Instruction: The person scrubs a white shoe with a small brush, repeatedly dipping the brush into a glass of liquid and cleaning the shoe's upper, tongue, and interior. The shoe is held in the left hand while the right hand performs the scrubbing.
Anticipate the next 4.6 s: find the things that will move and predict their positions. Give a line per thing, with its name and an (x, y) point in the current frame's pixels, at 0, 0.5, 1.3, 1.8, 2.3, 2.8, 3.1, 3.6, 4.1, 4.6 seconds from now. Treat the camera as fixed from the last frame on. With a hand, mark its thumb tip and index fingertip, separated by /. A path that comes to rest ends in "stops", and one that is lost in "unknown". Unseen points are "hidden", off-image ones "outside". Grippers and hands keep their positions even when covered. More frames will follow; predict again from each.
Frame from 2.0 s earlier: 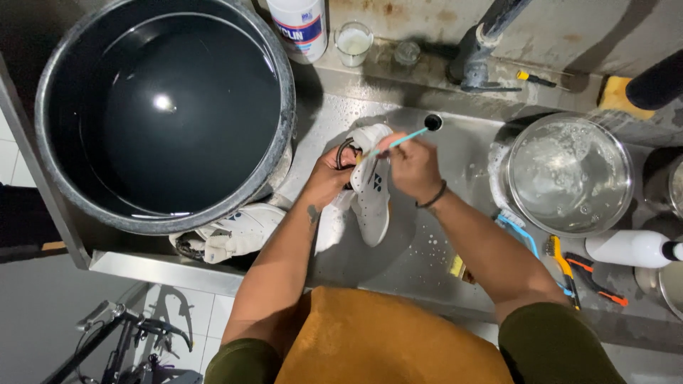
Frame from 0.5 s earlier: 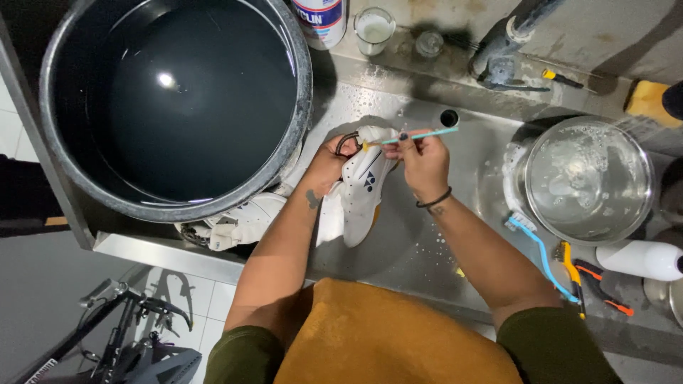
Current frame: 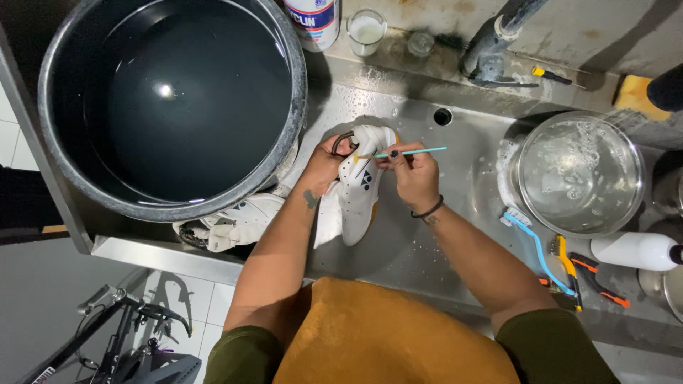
small teal-handled paintbrush: (400, 154) (401, 155) (394, 163) (392, 27) (415, 130) (404, 156) (408, 155) (407, 158) (396, 167) (410, 158)
left hand: (353, 159)/(353, 148) (355, 160)/(349, 150) (353, 160)/(347, 152) (347, 162)/(349, 153) (356, 159)/(346, 160) (360, 168)/(359, 166) (357, 171)/(361, 168) (354, 169)/(353, 169) (357, 172)/(355, 169) (362, 174)/(354, 170)
right hand: (394, 149)/(393, 152) (394, 153)/(391, 154) (382, 161)/(381, 164) (391, 29)/(382, 25) (405, 128)/(403, 133) (393, 152)/(391, 156) (399, 149)/(393, 156) (396, 154)/(392, 158) (384, 165)/(380, 171) (399, 156)/(396, 161)

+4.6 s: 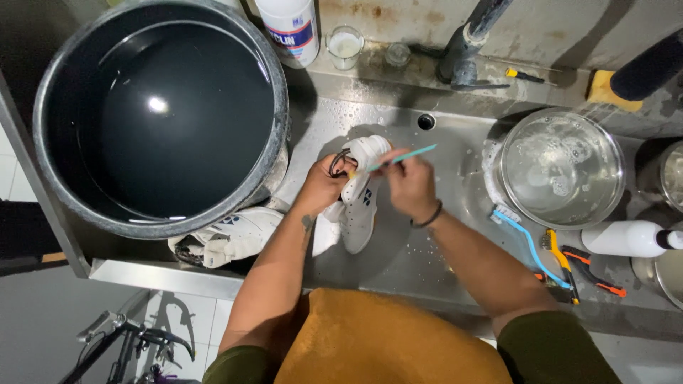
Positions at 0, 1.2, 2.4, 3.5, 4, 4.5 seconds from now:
white sneaker with gum sole: (360, 192) (357, 191) (351, 175) (353, 178) (352, 178) (345, 185)
small teal-handled paintbrush: (394, 161) (388, 155) (372, 143) (387, 133) (385, 135) (379, 140)
left hand: (351, 181)/(342, 177) (343, 175)/(344, 176) (333, 162)/(324, 168) (335, 168)/(337, 167) (337, 167)/(341, 168) (334, 170)/(337, 172)
right hand: (383, 160)/(380, 165) (381, 152)/(377, 161) (363, 144)/(364, 151) (383, 132)/(380, 138) (378, 133)/(374, 140) (367, 137)/(363, 147)

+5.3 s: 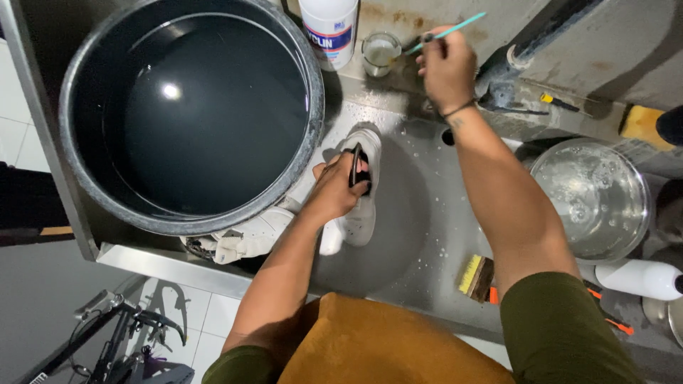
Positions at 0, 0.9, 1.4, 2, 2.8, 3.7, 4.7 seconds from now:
white sneaker with gum sole: (361, 187) (373, 193) stops
small teal-handled paintbrush: (438, 37) (398, 154) (401, 162) (406, 171) (425, 44) (422, 171) (433, 164)
left hand: (364, 183)/(361, 172) (387, 182)/(379, 176) (389, 185)/(380, 175) (389, 185)/(380, 177) (389, 189)/(377, 179) (395, 178)/(388, 175) (388, 179)/(380, 173)
right hand: (428, 36)/(428, 36) (393, 154)/(406, 162) (400, 163)/(407, 173) (404, 167)/(404, 175) (430, 39)/(424, 42) (416, 171)/(414, 179) (426, 161)/(420, 171)

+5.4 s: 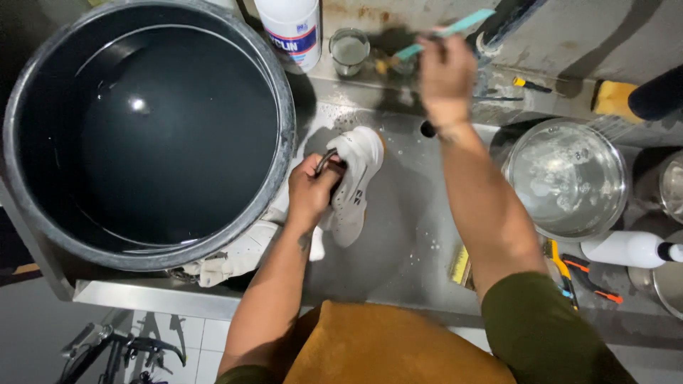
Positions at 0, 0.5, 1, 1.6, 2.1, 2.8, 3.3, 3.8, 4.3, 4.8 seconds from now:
white sneaker with gum sole: (352, 183) (377, 192) (380, 203) (395, 194) (397, 198) (397, 204) (401, 226) (374, 197) (364, 183) (366, 189)
small teal-handled paintbrush: (433, 41) (523, 72) (445, 207) (465, 234) (451, 244) (466, 233) (462, 220) (436, 60) (440, 68) (448, 211)
left hand: (337, 163)/(329, 176) (349, 171)/(360, 170) (371, 200)/(379, 185) (381, 210)/(383, 187) (370, 204)/(376, 188) (366, 205)/(375, 195) (376, 222)/(378, 203) (390, 239)/(357, 176) (392, 231)/(388, 194) (391, 231)/(392, 220)
right hand: (428, 38)/(421, 35) (526, 61)/(515, 72) (434, 201)/(433, 198) (450, 223)/(444, 225) (438, 230)/(437, 234) (453, 225)/(443, 229) (458, 215)/(449, 212) (423, 53)/(425, 53) (429, 67)/(419, 78) (438, 209)/(436, 214)

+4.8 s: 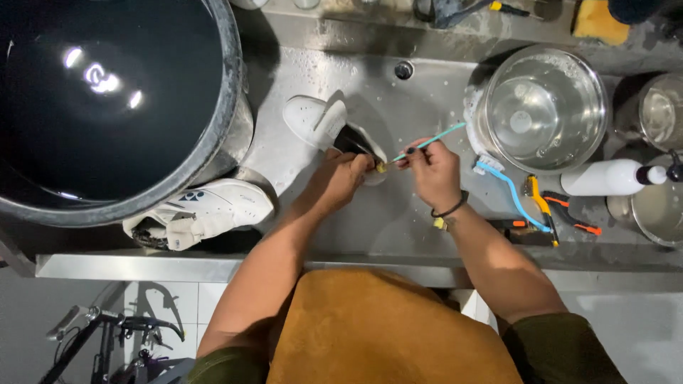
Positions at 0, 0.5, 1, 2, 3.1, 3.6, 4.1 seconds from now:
white sneaker with gum sole: (336, 133) (338, 139) (344, 139) (349, 146) (349, 146) (358, 157) (354, 163)
small teal-handled paintbrush: (422, 146) (424, 153) (424, 162) (413, 171) (447, 151) (464, 171) (481, 191)
right hand: (411, 146)/(410, 151) (415, 148)/(410, 157) (420, 155)/(410, 166) (409, 166)/(402, 173) (446, 156)/(433, 160) unknown

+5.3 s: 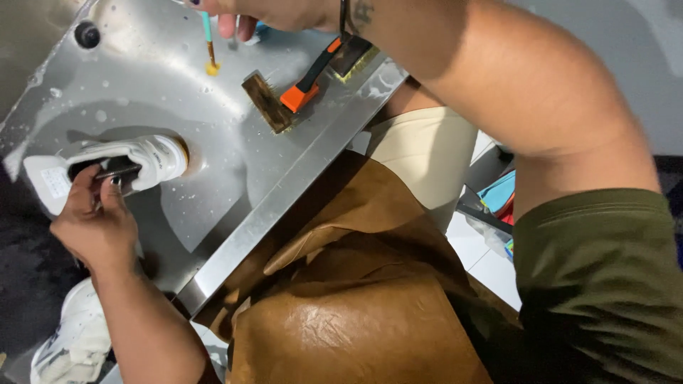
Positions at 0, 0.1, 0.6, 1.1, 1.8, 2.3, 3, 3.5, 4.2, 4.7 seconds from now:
white sneaker with gum sole: (107, 171) (106, 171) (49, 202) (24, 195) outside outside outside outside outside outside
small teal-handled paintbrush: (207, 30) (203, 36) (43, 15) outside outside outside outside outside outside outside
left hand: (106, 176)/(94, 166) (106, 183)/(102, 162) (108, 198)/(105, 208) (21, 203)/(29, 185) outside (3, 210)/(40, 211) (9, 208)/(49, 210) (7, 210)/(52, 214) outside/(29, 227) (12, 211)/(26, 223)
right hand: (198, 3)/(220, 30) (200, 10)/(227, 43) (53, 11)/outside outside outside outside outside outside outside outside

